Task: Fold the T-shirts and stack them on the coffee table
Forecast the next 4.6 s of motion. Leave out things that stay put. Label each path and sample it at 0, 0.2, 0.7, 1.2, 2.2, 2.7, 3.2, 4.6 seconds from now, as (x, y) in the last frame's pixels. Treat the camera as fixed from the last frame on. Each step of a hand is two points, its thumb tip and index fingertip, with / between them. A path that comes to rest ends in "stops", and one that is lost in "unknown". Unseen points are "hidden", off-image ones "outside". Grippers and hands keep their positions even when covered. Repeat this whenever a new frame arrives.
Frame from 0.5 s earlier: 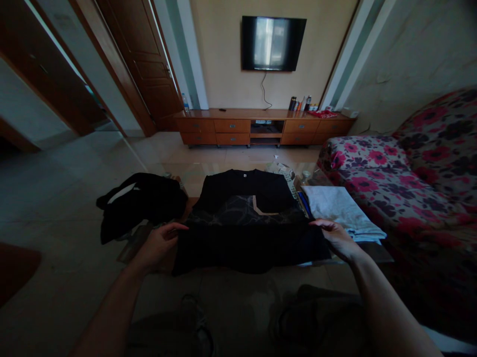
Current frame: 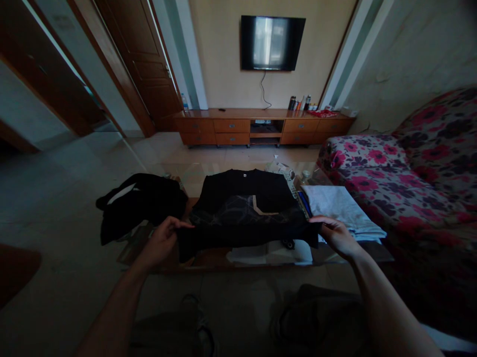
black T-shirt with graphic print: (244, 212) (244, 212) (245, 215) (244, 217) (245, 227) (247, 249) (245, 226) (243, 219)
left hand: (182, 230)/(182, 228) (180, 235)/(189, 231) (188, 234)/(193, 232) (183, 232)/(184, 224) unknown
right hand: (317, 225)/(311, 221) (315, 229)/(309, 223) (317, 224)/(316, 226) (324, 226)/(322, 221) (358, 240)/(356, 247) (363, 270)/(358, 277) (323, 219)/(323, 225) (303, 214)/(298, 204)

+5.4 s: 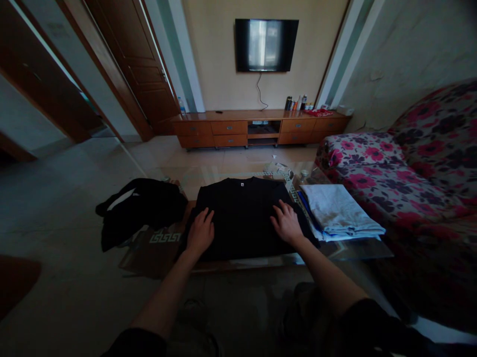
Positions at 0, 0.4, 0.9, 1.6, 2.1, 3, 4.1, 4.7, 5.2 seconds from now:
left hand: (212, 226)/(214, 212) (235, 231)/(235, 218) (211, 232)/(204, 218) (238, 254)/(237, 236) (207, 239)/(198, 226) (208, 223)/(197, 212) (203, 199)/(202, 195) (204, 200)/(205, 193) (202, 193)/(200, 185)
right hand: (273, 218)/(274, 207) (234, 231)/(236, 219) (285, 221)/(287, 210) (239, 253)/(240, 234) (281, 234)/(287, 220) (279, 211)/(288, 203) (275, 191)/(276, 188) (273, 185)/(273, 182) (272, 184)/(272, 183)

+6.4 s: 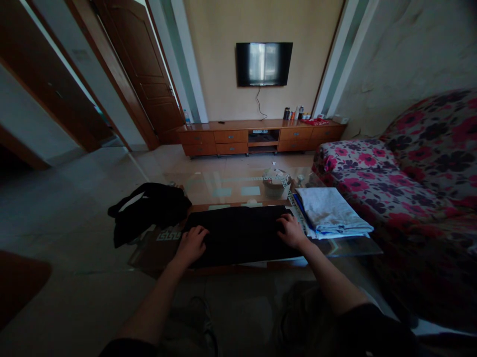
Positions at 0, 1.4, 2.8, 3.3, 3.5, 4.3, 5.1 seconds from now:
left hand: (201, 243)/(208, 235) (218, 257)/(222, 246) (210, 257)/(211, 253) (210, 271)/(211, 261) (214, 250)/(211, 252) (188, 236)/(185, 241) (193, 229)/(190, 223)
right hand: (281, 234)/(278, 223) (265, 241)/(261, 237) (298, 242)/(288, 234) (298, 240)/(294, 241) (293, 231)/(291, 232) (286, 232)/(286, 218) (281, 228)/(285, 216)

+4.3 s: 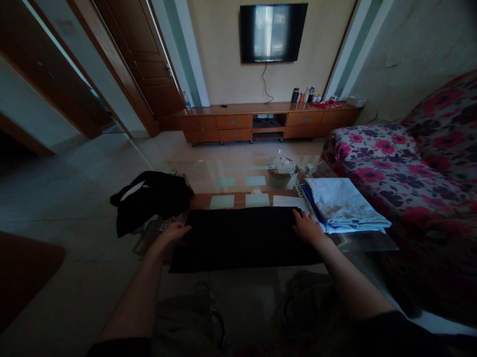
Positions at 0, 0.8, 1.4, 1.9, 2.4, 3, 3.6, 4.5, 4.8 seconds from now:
left hand: (190, 227)/(187, 233) (195, 221)/(193, 214) (231, 224)/(232, 210) (219, 222)/(212, 209) (198, 219)/(191, 210) (193, 212)/(189, 211) (239, 233)/(237, 217) (207, 216)/(202, 206) (208, 216)/(202, 206)
right hand: (294, 226)/(294, 211) (289, 221)/(294, 209) (236, 223)/(242, 208) (254, 219)/(261, 205) (282, 215)/(289, 203) (292, 207)/(299, 199) (254, 230)/(255, 215) (287, 210)/(294, 199) (287, 210)/(294, 199)

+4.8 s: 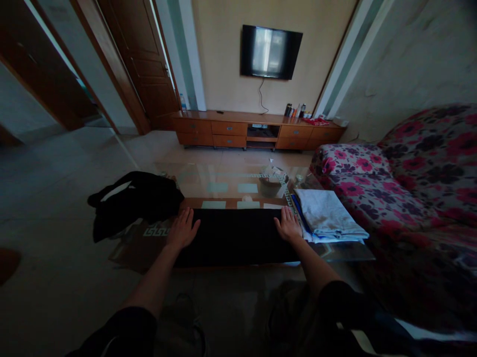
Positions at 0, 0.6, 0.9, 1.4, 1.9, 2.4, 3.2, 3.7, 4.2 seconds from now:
black T-shirt with graphic print: (236, 236) (233, 237) (234, 237) (253, 235) (253, 234) (270, 235) (264, 234) (255, 240) (256, 240)
left hand: (197, 222)/(192, 211) (186, 229)/(182, 229) (198, 222)/(192, 221) (232, 232)/(236, 230) (225, 227)/(225, 228) (230, 231)/(230, 232) (238, 244)/(236, 241) (231, 248)/(225, 248) (243, 238)/(240, 222)
right hand: (276, 218)/(283, 208) (266, 235)/(267, 221) (254, 229)/(252, 221) (242, 227)/(243, 227) (257, 214)/(258, 212) (294, 226)/(295, 226) (281, 226)/(282, 229) (274, 224)/(276, 221) unknown

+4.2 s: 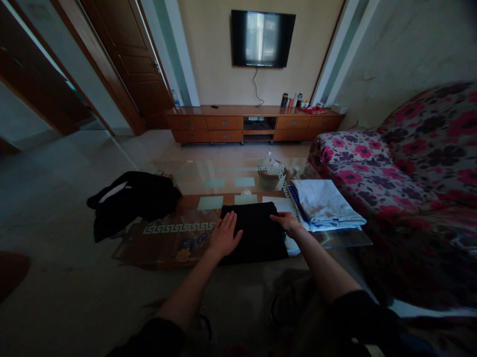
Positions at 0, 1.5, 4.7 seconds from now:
black T-shirt with graphic print: (253, 232) (247, 233) (313, 163)
left hand: (241, 231)/(237, 216) (235, 219)/(229, 206) (215, 220)/(233, 221)

